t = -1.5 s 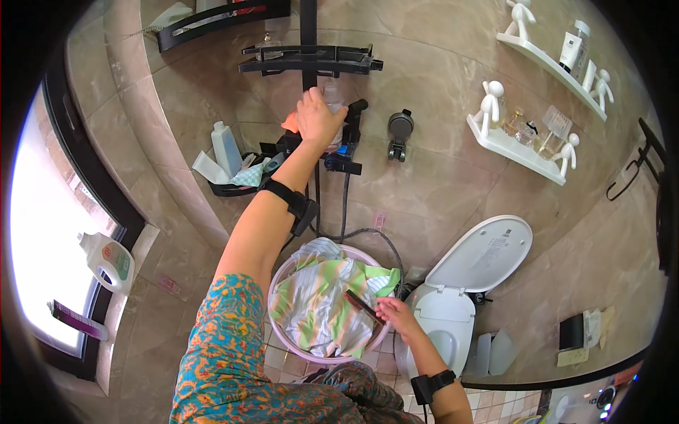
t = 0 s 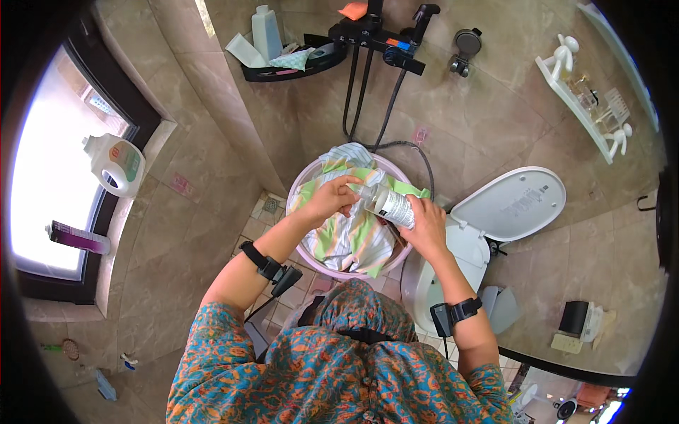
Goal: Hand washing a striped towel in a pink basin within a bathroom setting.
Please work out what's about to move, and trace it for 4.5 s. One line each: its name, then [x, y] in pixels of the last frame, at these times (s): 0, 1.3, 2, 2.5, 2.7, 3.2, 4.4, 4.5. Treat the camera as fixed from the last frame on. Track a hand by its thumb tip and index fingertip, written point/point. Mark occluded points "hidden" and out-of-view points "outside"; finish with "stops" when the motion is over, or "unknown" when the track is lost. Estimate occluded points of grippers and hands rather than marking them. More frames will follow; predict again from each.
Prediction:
clear bottle with white label: [390, 206] [383, 185] [382, 175] [368, 176] [370, 174] [381, 180] [376, 183] [372, 176]
small clear bottle cap: [355, 190] [318, 201] [316, 202] [319, 203] [322, 203] [338, 189] hidden hidden
left hand: [361, 190]/[362, 187] [323, 184]/[319, 198] [320, 185]/[316, 199] [321, 192]/[319, 200] [318, 190]/[324, 192] [346, 190]/[348, 183] [326, 198]/[325, 187] [324, 199]/[322, 191]
right hand: [408, 226]/[411, 197] [403, 184]/[396, 170] [400, 172]/[393, 161] [385, 171]/[377, 160] [390, 170]/[376, 158] [402, 193]/[392, 164] [393, 177]/[383, 166] [389, 170]/[379, 159]

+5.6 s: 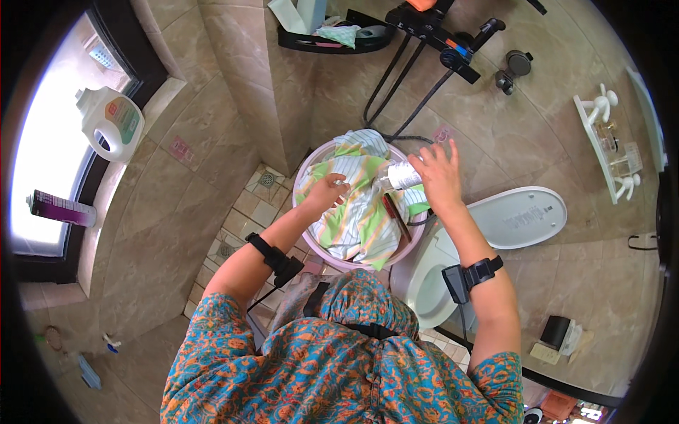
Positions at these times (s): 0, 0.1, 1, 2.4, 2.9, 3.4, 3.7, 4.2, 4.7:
clear bottle with white label: [403, 175] [400, 173] [410, 163] [422, 143] [405, 182] [411, 151] [413, 162] [413, 170] [418, 175]
small clear bottle cap: [342, 188] [341, 189] hidden [338, 180] [333, 184] [321, 186] [319, 185] [335, 186] [337, 186]
left hand: [348, 188]/[346, 181] [346, 188]/[344, 182] [377, 190]/[374, 161] [343, 166]/[341, 166] [337, 172]/[337, 172] [324, 173]/[326, 176] [321, 173]/[323, 176] [338, 174]/[340, 175] [340, 175]/[340, 177]
right hand: [424, 168]/[413, 157] [421, 166]/[411, 155] [438, 166]/[425, 147] [440, 138]/[436, 132] [423, 176]/[418, 169] [432, 153]/[429, 138] [433, 160]/[428, 151] [436, 168]/[428, 160] [440, 177]/[432, 161]

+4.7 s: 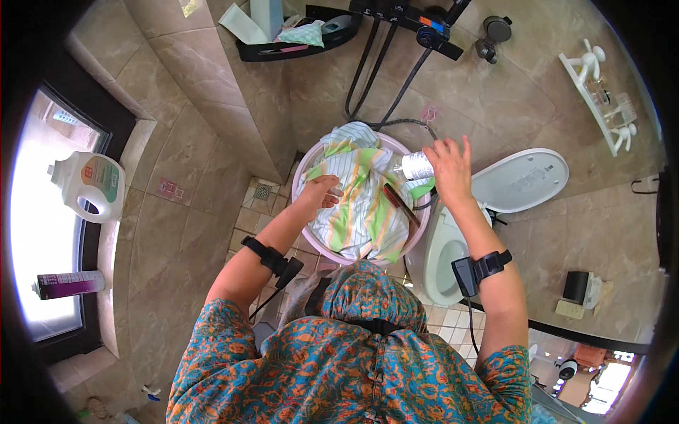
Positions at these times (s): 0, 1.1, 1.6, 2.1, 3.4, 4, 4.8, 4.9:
clear bottle with white label: [417, 165] [420, 199] [424, 208] [416, 223] [227, 242] [166, 290] [96, 261] [96, 257]
small clear bottle cap: [335, 191] [358, 186] [367, 208] [388, 214] hidden [133, 307] hidden hidden
left hand: [336, 179]/[337, 180] [359, 173]/[359, 183] [367, 196]/[367, 206] [390, 202]/[385, 213] [185, 236]/[188, 242] [136, 303]/[135, 298] [83, 256]/[79, 259] [79, 254]/[75, 257]
right hand: [439, 163]/[428, 148] [441, 214]/[440, 190] [436, 226]/[444, 202] [429, 241]/[438, 216] [254, 264]/[236, 227] [189, 304]/[173, 281] [227, 245]/[222, 223] [235, 242]/[232, 222]

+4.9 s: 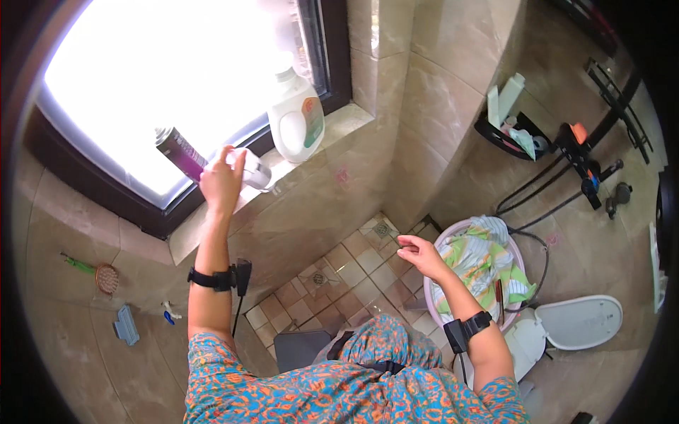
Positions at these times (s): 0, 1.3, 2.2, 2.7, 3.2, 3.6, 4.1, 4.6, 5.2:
clear bottle with white label: [253, 171] [238, 164] stops
brown scrub brush with red bristles: hidden [489, 297] [442, 274] [444, 292] [453, 283] stops
black handheld shower head: hidden hidden hidden hidden hidden [494, 317] [504, 311] [516, 299] [527, 281]
left hand: [245, 152]/[232, 151] [402, 246]/[406, 233] [450, 281]/[436, 261] [451, 298]/[438, 276] [457, 294]/[451, 271] [468, 300]/[468, 281] [469, 302]/[468, 285] [472, 310]/[471, 293] [457, 317]/[453, 301]
right hand: [397, 254]/[399, 238] [487, 312]/[497, 300] [495, 307]/[494, 306] [486, 307]/[487, 302] [489, 303]/[495, 296] [492, 315]/[497, 313] [504, 319]/[506, 318] [511, 323]/[517, 321] [519, 312]/[525, 312]

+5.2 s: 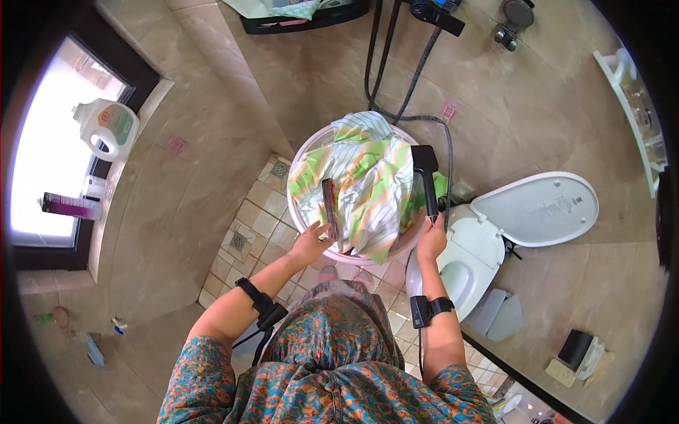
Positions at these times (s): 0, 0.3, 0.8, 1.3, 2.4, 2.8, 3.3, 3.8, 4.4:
black handheld shower head: [426, 175] [415, 156] [359, 176] [370, 178] [369, 188] [356, 192] [364, 201] [366, 200] [360, 184]
left hand: [333, 242]/[328, 225] [348, 240]/[341, 225] [345, 203]/[341, 195] [357, 187]/[353, 184] [343, 166]/[358, 171] [333, 178]/[344, 181] [343, 184]/[356, 186] [349, 181]/[361, 183] [340, 171]/[354, 176]
right hand: [429, 217]/[439, 214] [425, 208]/[434, 202] [386, 224]/[394, 211] [395, 234]/[403, 221] [396, 240]/[403, 227] [389, 217]/[389, 216] [369, 178]/[362, 178] [370, 179]/[358, 181] [369, 216]/[376, 201]

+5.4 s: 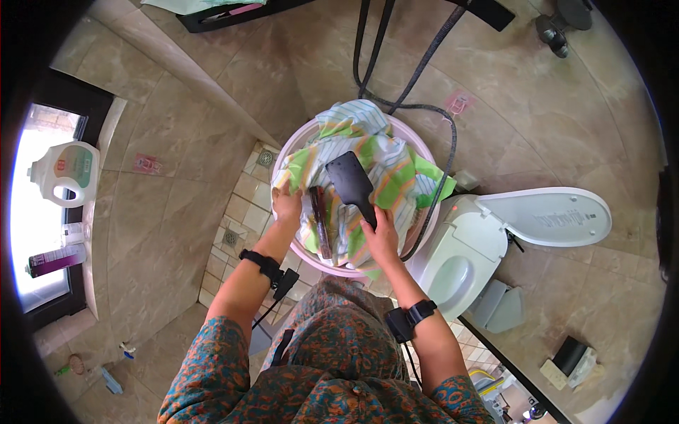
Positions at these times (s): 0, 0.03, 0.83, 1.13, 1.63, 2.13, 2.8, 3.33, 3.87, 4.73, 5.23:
brown scrub brush with red bristles: [320, 222] [320, 222] [306, 193] [301, 180] [324, 179] [320, 185] [363, 210] [377, 230] [374, 239] [365, 254] [365, 254]
black handheld shower head: [354, 188] [356, 188] [361, 186] [362, 183] [380, 183] [377, 181] [385, 192] [397, 194] [389, 194] [376, 188] [349, 168]
left hand: [297, 192]/[284, 182] [299, 191]/[287, 183] [309, 213]/[294, 196] [291, 206]/[295, 178] [315, 204]/[316, 180] [321, 199]/[319, 179] [350, 226]/[358, 206] [361, 243]/[371, 221] [360, 249]/[372, 233] [351, 236]/[349, 221] [305, 194]/[288, 181]
right hand: [362, 222]/[374, 205] [363, 222]/[376, 206] [369, 221]/[380, 204] [369, 220]/[380, 202] [382, 219]/[394, 204] [381, 218]/[393, 202] [386, 227]/[400, 211] [398, 231]/[411, 215] [394, 231]/[407, 214] [385, 224]/[397, 207] [362, 207]/[373, 189]

